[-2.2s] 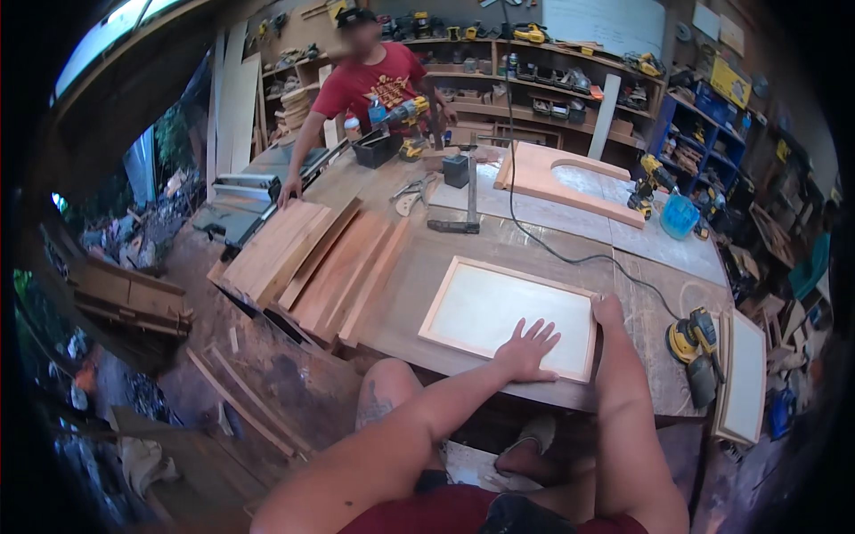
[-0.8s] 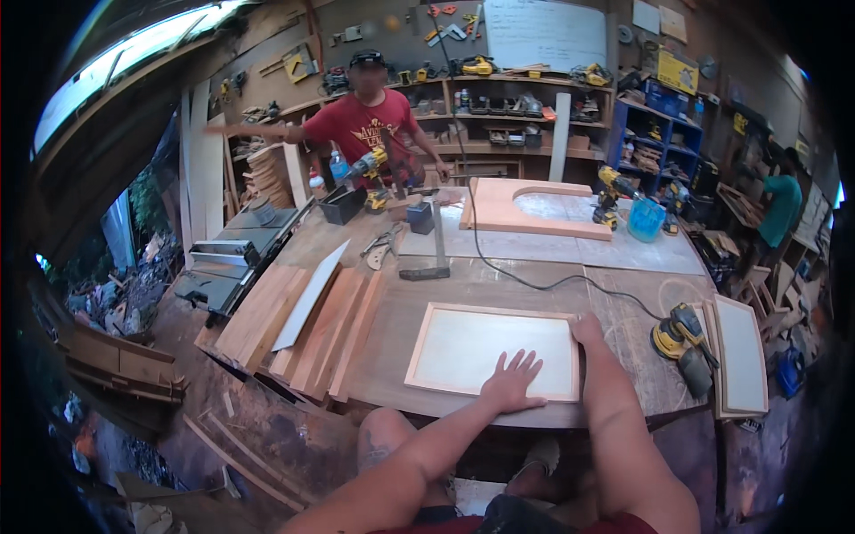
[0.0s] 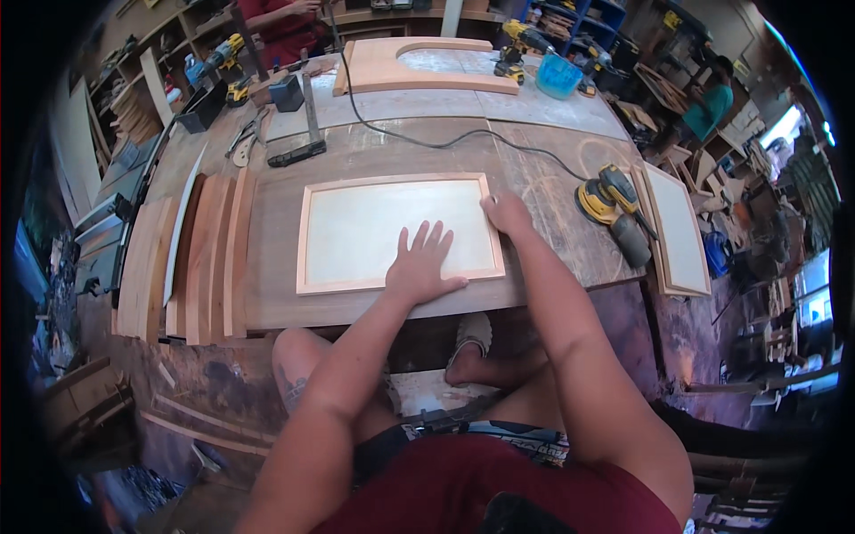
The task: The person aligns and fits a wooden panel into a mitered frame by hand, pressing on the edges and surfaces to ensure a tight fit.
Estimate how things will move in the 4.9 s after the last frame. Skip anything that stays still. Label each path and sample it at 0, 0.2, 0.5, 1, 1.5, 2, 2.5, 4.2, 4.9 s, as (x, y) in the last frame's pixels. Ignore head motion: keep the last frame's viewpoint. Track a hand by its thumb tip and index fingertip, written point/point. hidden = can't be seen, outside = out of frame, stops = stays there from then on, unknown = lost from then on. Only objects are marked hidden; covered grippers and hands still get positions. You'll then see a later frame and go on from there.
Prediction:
small piece of sandpaper: (492, 199) (497, 176) (502, 230) (493, 177) (494, 195) (509, 231) (488, 174) (494, 202) (507, 237)
right hand: (483, 198)/(494, 199) (482, 174)/(493, 176) (489, 227)/(500, 222) (479, 179)/(489, 173) (483, 197)/(491, 192) (493, 235)/(506, 231) (483, 175)/(493, 173) (481, 204)/(490, 199) (491, 238)/(502, 233)

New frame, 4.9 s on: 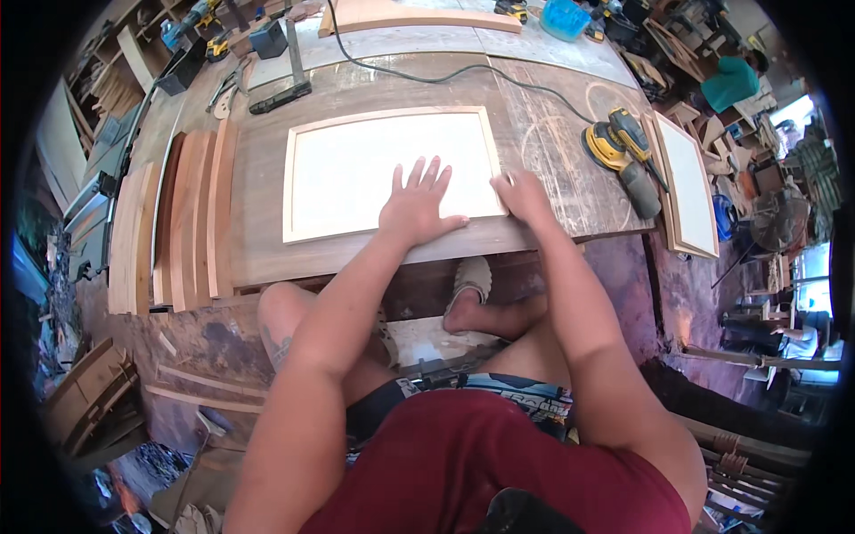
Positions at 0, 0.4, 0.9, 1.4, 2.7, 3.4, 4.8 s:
wood-framed pale panel: hidden hidden hidden (400, 170) (435, 168) (432, 205) (434, 211)
small piece of sandpaper: (509, 179) (493, 113) (507, 189) (482, 112) (545, 192) (502, 174) (438, 115)
right hand: (492, 179)/(503, 175) (479, 114)/(490, 115) (493, 188)/(506, 184) (476, 112)/(487, 112) (530, 184)/(528, 187) (489, 172)/(497, 165) (431, 120)/(441, 115)

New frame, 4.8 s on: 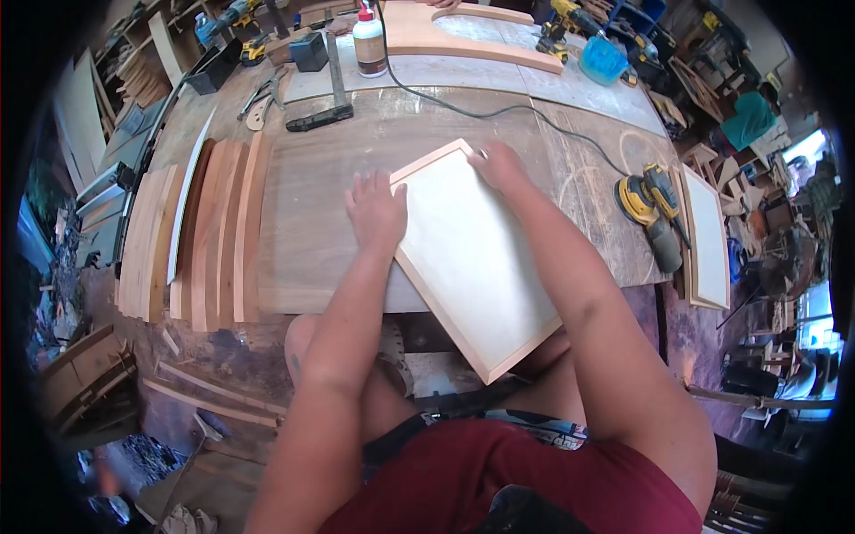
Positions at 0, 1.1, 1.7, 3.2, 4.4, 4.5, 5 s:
wood-framed pale panel: (470, 254) (474, 256) (478, 257) (479, 251) (479, 268) stops
small piece of sandpaper: (481, 154) (500, 169) (582, 287) (542, 229) (496, 163) (498, 183) (499, 208)
left hand: (405, 186)/(387, 171) (397, 183)/(385, 171) (392, 179)/(384, 168) (388, 180)/(390, 163) (395, 186)/(402, 170) (392, 190)/(399, 172) (389, 191)/(395, 172)
right hand: (475, 159)/(483, 154) (487, 172)/(498, 170) (566, 283)/(574, 279) (541, 234)/(542, 221) (494, 172)/(496, 144) (499, 191)/(500, 166) (483, 220)/(498, 179)

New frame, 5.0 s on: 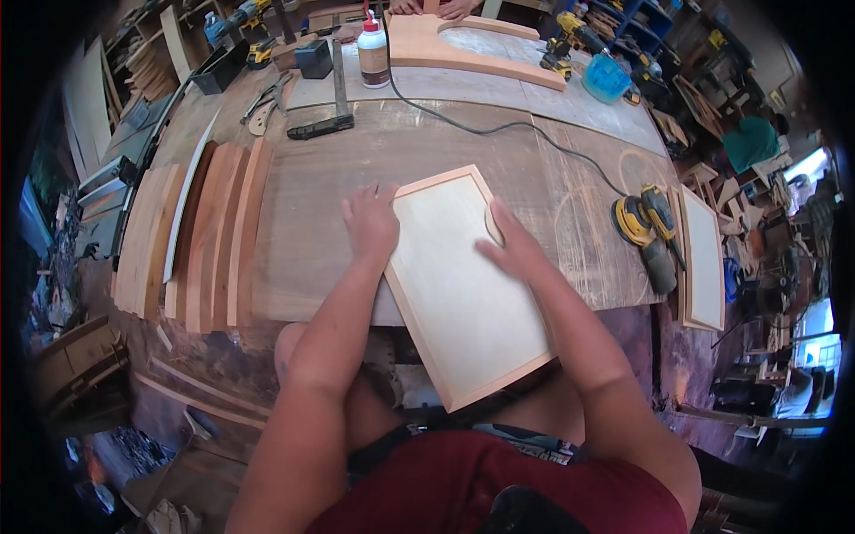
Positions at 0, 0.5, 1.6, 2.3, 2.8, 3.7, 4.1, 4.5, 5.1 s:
wood-framed pale panel: (466, 283) (466, 283) (466, 281) (465, 272) (433, 261) (441, 241) (426, 230) (426, 226) (429, 223)
small piece of sandpaper: (493, 224) hidden (497, 236) (542, 324) (522, 288) (524, 247) hidden hidden hidden
left hand: (385, 204)/(392, 185) (381, 201)/(387, 184) (387, 200)/(393, 184) (392, 188)/(395, 177) (345, 196)/(337, 191) (480, 307)/(480, 256) (511, 324)/(505, 318) unknown

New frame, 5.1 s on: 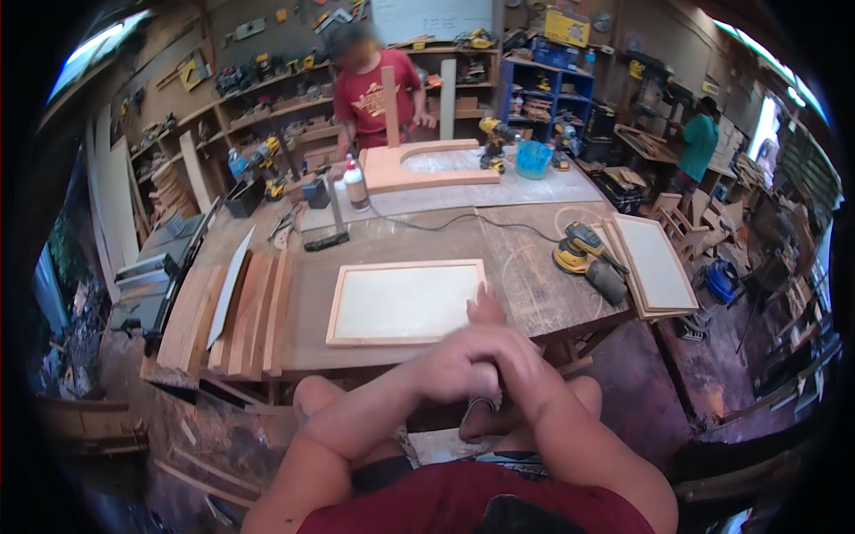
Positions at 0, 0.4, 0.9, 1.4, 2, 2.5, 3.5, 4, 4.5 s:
left hand: (501, 375)/(513, 372) (424, 306)/(409, 282) (411, 275)/(398, 256) (350, 269)/(342, 264) stops

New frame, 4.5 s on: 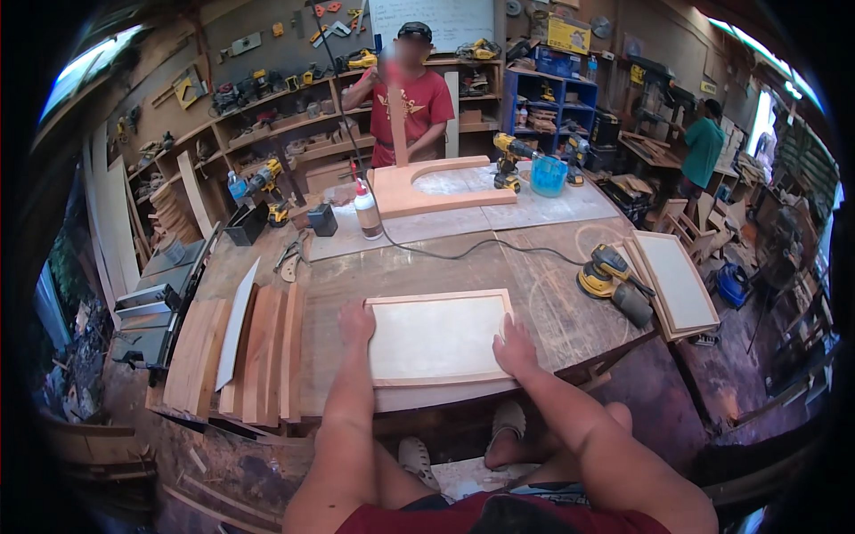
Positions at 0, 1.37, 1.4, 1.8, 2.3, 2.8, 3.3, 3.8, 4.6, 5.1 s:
small piece of sandpaper: (506, 326) (507, 328) (506, 328) (504, 329) (505, 328) (508, 327) (509, 326) (504, 328) (501, 294) (503, 304)
left hand: (368, 303)/(363, 297) (370, 302)/(365, 298) (369, 302)/(364, 298) (369, 304)/(363, 297) (372, 304)/(364, 296) (375, 304)/(366, 299) (377, 305)/(369, 297) (462, 314)/(449, 290) (476, 313)/(462, 290) (474, 313)/(460, 290)
right hand: (497, 336)/(511, 311) (496, 336)/(510, 313) (496, 336)/(511, 312) (496, 336)/(511, 313) (499, 336)/(513, 312) (500, 335)/(514, 311) (501, 333)/(516, 310) (499, 335)/(510, 313) (483, 317)/(507, 290) (482, 324)/(507, 296)

